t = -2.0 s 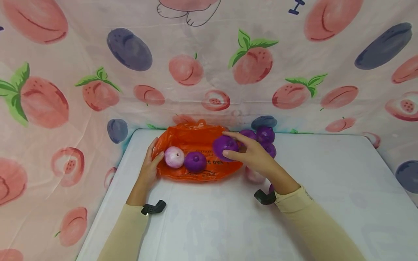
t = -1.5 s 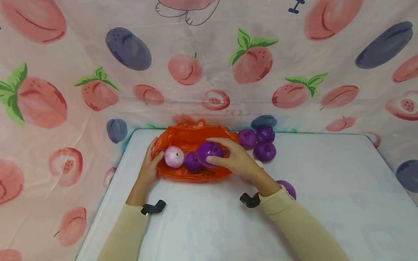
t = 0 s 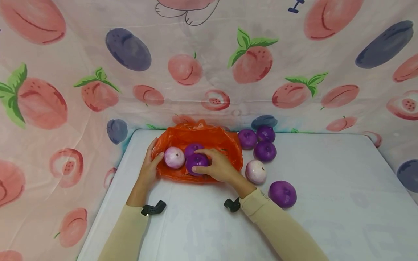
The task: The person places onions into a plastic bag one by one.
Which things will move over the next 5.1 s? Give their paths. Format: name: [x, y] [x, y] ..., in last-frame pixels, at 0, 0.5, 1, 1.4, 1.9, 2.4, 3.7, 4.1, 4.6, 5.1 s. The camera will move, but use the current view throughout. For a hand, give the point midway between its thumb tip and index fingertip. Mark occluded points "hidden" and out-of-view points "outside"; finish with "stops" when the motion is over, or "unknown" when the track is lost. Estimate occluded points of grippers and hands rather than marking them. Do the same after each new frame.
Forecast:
right hand: [194, 160] [195, 158] [195, 157] [195, 157] [195, 156] [196, 154] [235, 150] [251, 157] [268, 166] [279, 177]

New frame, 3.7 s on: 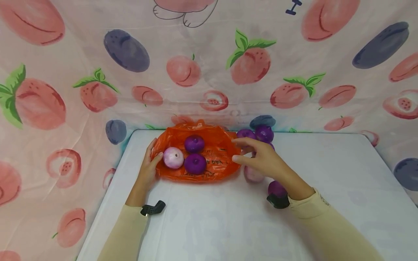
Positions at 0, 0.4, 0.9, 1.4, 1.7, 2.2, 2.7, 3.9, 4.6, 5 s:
large purple onion: [279, 191] [279, 191] [279, 191] [279, 191] [279, 191] [281, 193] [281, 192] [278, 184] [269, 174] [257, 169]
right hand: [233, 150] [250, 157] [267, 166] [277, 177] [281, 180] [283, 185] [281, 187] [280, 178] [270, 168] [258, 164]

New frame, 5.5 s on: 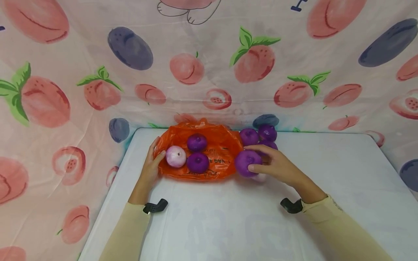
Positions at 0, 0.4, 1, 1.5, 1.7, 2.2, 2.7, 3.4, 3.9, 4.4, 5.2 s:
large purple onion: [249, 163] [241, 159] [225, 155] [215, 152] [214, 152] [210, 149] [208, 148] [204, 148] [201, 148] [199, 150] [197, 149]
right hand: [248, 158] [240, 154] [225, 148] [215, 146] [213, 146] [210, 142] [209, 141] [206, 143] [204, 143] stops

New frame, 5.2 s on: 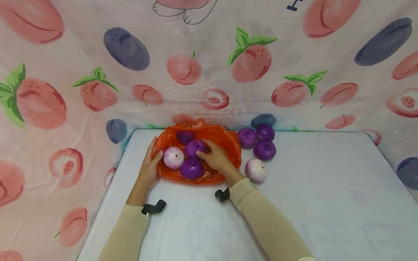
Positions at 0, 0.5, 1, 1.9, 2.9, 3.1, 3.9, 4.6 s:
right hand: [201, 145] [198, 143] [208, 136] [257, 130] [258, 151] [257, 156] [254, 166] [252, 167]

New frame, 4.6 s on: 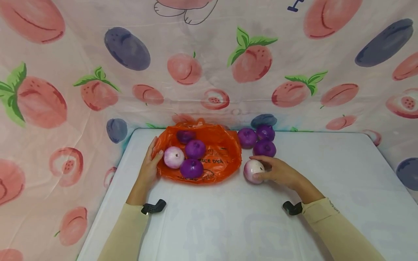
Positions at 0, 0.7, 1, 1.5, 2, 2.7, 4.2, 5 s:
white onion: [254, 171] [256, 171] [255, 170] [253, 168] [249, 165] [242, 159] [212, 152] [200, 151]
right hand: [252, 167] [254, 166] [254, 165] [252, 162] [248, 160] [240, 156] [211, 149] [199, 146]

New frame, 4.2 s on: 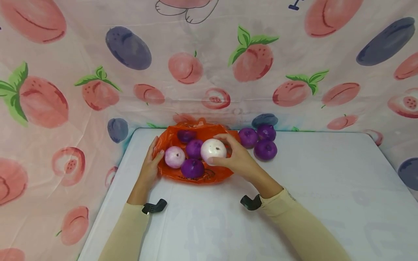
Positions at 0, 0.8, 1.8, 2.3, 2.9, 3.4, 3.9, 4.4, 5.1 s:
white onion: [214, 152] [201, 150] stops
right hand: [212, 149] [200, 146] [195, 145] [197, 145] [200, 145] stops

